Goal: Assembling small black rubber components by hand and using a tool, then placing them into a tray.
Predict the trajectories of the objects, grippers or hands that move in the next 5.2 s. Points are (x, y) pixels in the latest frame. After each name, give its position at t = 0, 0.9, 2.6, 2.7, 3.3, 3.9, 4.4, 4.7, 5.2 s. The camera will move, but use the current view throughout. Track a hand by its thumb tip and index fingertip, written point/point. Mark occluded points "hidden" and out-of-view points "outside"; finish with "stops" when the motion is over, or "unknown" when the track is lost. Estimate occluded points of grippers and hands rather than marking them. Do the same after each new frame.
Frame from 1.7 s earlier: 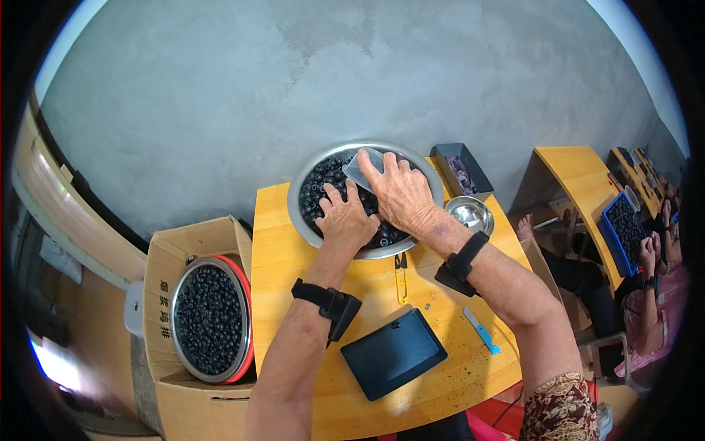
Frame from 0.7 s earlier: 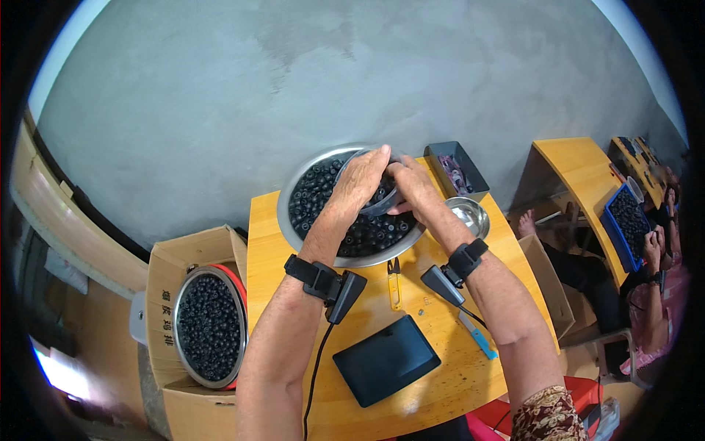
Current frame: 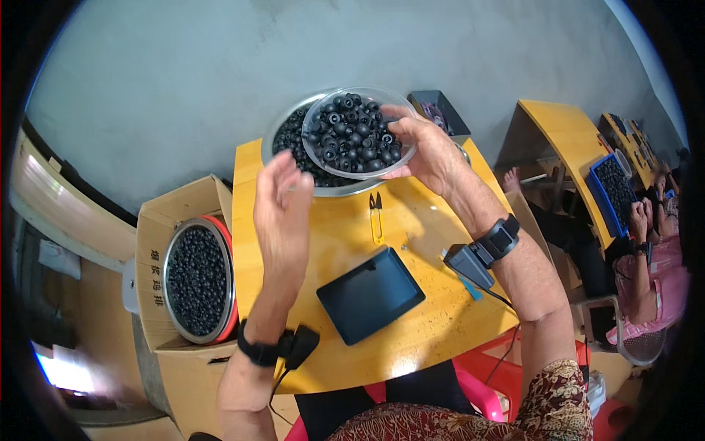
clear plastic bowl: (358, 133) (375, 235) (363, 246) (363, 244) (363, 237) (360, 247) (363, 249) (367, 257) (385, 245)
dark rectangular tray: (370, 295) (364, 315) (374, 343) stops
batch of black rubber caps: (352, 135) (370, 258) (358, 301) (359, 308) (364, 325) (373, 353) stops
left hand: (299, 175)/(290, 159) (319, 292)/(324, 271) (298, 271)/(324, 238) (297, 271)/(324, 238) (293, 273)/(319, 244) (297, 279)/(322, 252) (311, 274)/(330, 257) (320, 274)/(331, 255) (344, 276)/(342, 260)
right hand: (393, 127)/(380, 113) (409, 237)/(396, 204) (392, 237)/(391, 210) (393, 237)/(392, 210) (390, 244)/(390, 217) (389, 261)/(383, 242) (395, 263)/(394, 243) (401, 262)/(401, 242) (430, 247)/(440, 220)

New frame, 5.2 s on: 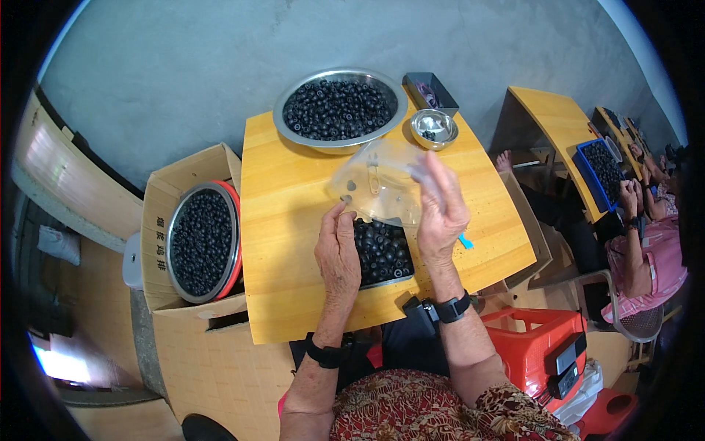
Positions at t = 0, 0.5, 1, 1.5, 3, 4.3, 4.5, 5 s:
clear plastic bowl: (382, 184) (479, 171) (466, 173) stops
blue-handled knife: (465, 241) (465, 241) (465, 241) (447, 219) (454, 215) (494, 355) (489, 365) (510, 354)
small black rubber cap: (346, 200) (346, 200) (346, 200) (346, 200) (387, 268) (449, 311) (449, 314) (457, 317)
left hand: (344, 214)/(343, 205) (379, 237)/(365, 216) (384, 243)/(369, 214) (332, 201)/(326, 185) (384, 279)/(384, 260) (443, 323)/(447, 305) (445, 329)/(449, 310) (452, 330)/(455, 316)
right hand: (421, 181)/(428, 155) (508, 169)/(507, 159) (490, 169)/(494, 161) (464, 225)/(468, 214) (453, 219)/(455, 209) (463, 330)/(465, 315) (465, 334)/(468, 320) (491, 325)/(497, 311)

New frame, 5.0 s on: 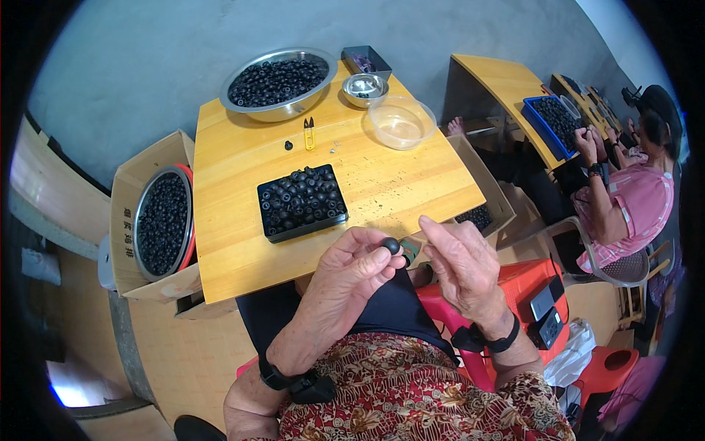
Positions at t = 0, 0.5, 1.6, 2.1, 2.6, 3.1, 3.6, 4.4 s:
blue-handled knife: (424, 239) (420, 255) (420, 247) (416, 247) (463, 220) (421, 260) (426, 249) (449, 227)
small black rubber cap: (391, 245) (394, 244) (398, 240) (399, 242) (402, 241) (405, 241) (406, 239) (407, 247)
left hand: (382, 253)/(384, 239) (387, 255)/(389, 239) (399, 251)/(393, 232) (401, 250)/(389, 242) (402, 248)/(392, 234) (400, 252)/(395, 237) (396, 248)/(397, 236) (397, 249)/(398, 244)
right hand: (429, 250)/(428, 228) (431, 262)/(430, 242) (434, 263)/(428, 236) (430, 258)/(428, 235) (451, 226)/(453, 203) (421, 264)/(416, 238) (437, 251)/(436, 227) (444, 233)/(445, 214)

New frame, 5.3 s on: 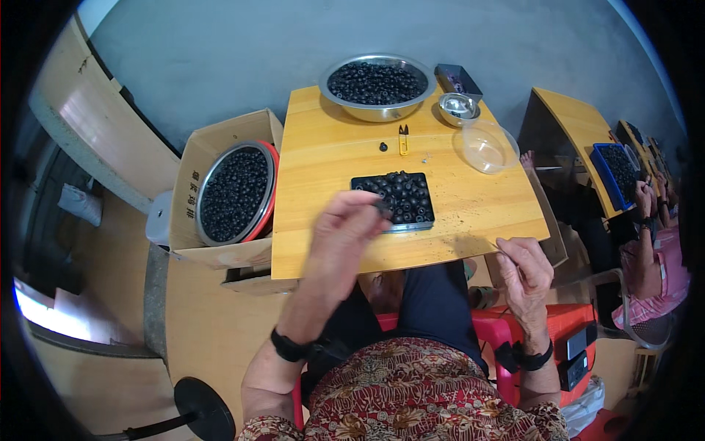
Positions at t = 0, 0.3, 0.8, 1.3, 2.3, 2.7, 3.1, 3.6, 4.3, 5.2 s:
dark rectangular tray: (394, 203) (394, 203) (394, 203) (394, 203) (389, 202) (394, 181) stops
blue-handled knife: (499, 247) (506, 246) (505, 238) (497, 260) (404, 232) (410, 208) (440, 222) (473, 270) (492, 265) (472, 249)
batch of black rubber caps: (397, 198) (397, 198) (397, 198) (397, 198) (390, 199) (394, 178) stops
small black rubber cap: (382, 207) (271, 196) hidden hidden hidden hidden hidden hidden hidden hidden
small black rubber cap: (383, 147) (383, 147) (383, 147) (380, 155) hidden hidden (406, 225) (456, 254) (468, 261) (467, 263)
left hand: (373, 212)/(375, 202) (263, 197)/(263, 190) (334, 145)/(335, 135) (373, 160)/(383, 154) (347, 190)/(349, 192) (348, 170)/(350, 171) (396, 215)/(402, 215) (450, 259)/(454, 243) (462, 265)/(466, 251) (464, 270)/(466, 261)
right hand: (502, 257)/(503, 243) (503, 249)/(502, 238) (499, 240)/(498, 236) (489, 261)/(488, 253) (405, 237)/(401, 230) (406, 210)/(402, 202) (426, 232)/(422, 209) (467, 271)/(468, 242) (492, 274)/(507, 261) (489, 264)/(494, 250)

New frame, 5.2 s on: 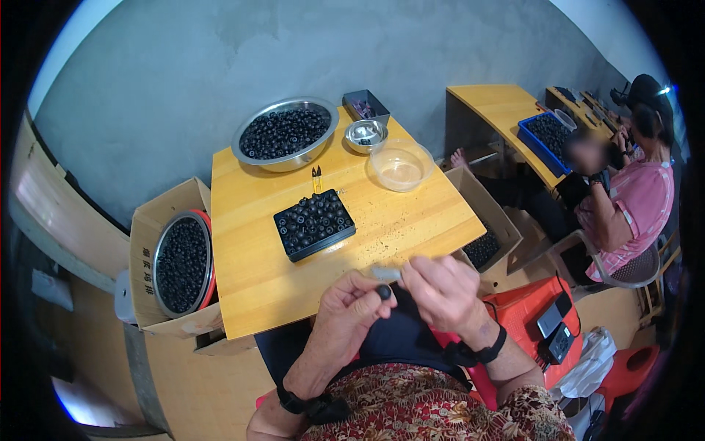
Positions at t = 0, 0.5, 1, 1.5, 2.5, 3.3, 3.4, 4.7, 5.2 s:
blue-handled knife: (392, 275) (413, 279) (387, 302) (390, 301) (397, 275) (408, 272) (408, 273) (419, 275) (406, 285)
small black rubber cap: (383, 292) (390, 279) hidden hidden hidden hidden hidden hidden hidden
left hand: (379, 300)/(382, 290) (382, 290)/(379, 278) (381, 286)/(382, 269) (383, 297)/(384, 274) (193, 264)/(193, 260) (301, 201)/(305, 191) (302, 204)/(307, 195) (377, 275)/(382, 263) (389, 284)/(391, 269)
right hand: (415, 283)/(413, 271) (397, 289)/(400, 270) (398, 298)/(393, 278) (396, 300)/(394, 281) (401, 279)/(397, 271) (399, 271)/(398, 266) (398, 272)/(397, 266) (411, 278)/(409, 261) (423, 292)/(419, 273)

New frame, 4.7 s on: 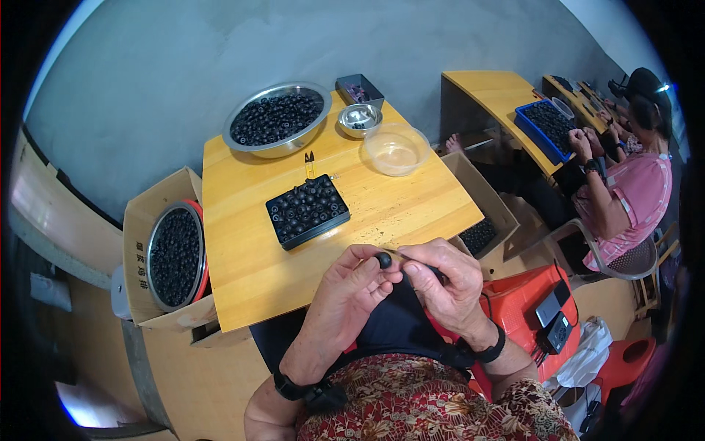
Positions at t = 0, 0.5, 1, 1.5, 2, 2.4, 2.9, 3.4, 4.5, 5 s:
blue-handled knife: (416, 262) (403, 273) (403, 275) (410, 238) (430, 275) (410, 298) (436, 266) (434, 268) (417, 282) (418, 281)
small black rubber cap: (383, 260) (393, 265) (396, 266) (412, 296) (400, 269) (401, 270) stops
left hand: (372, 263)/(378, 251) (384, 272)/(386, 256) (387, 277)/(388, 261) (398, 292)/(400, 280) (387, 273)/(388, 264) (393, 277)/(391, 266) (389, 271)/(390, 262) (394, 275)/(398, 257) (397, 284)/(399, 260) (396, 281)/(398, 268)
right hand: (408, 265)/(405, 248) (420, 280)/(416, 260) (424, 282)/(415, 261) (430, 258)/(423, 239) (410, 284)/(414, 256) (414, 291)/(410, 269) (411, 281)/(414, 257) (411, 286)/(406, 258) (436, 287)/(424, 264) (440, 286)/(426, 261)

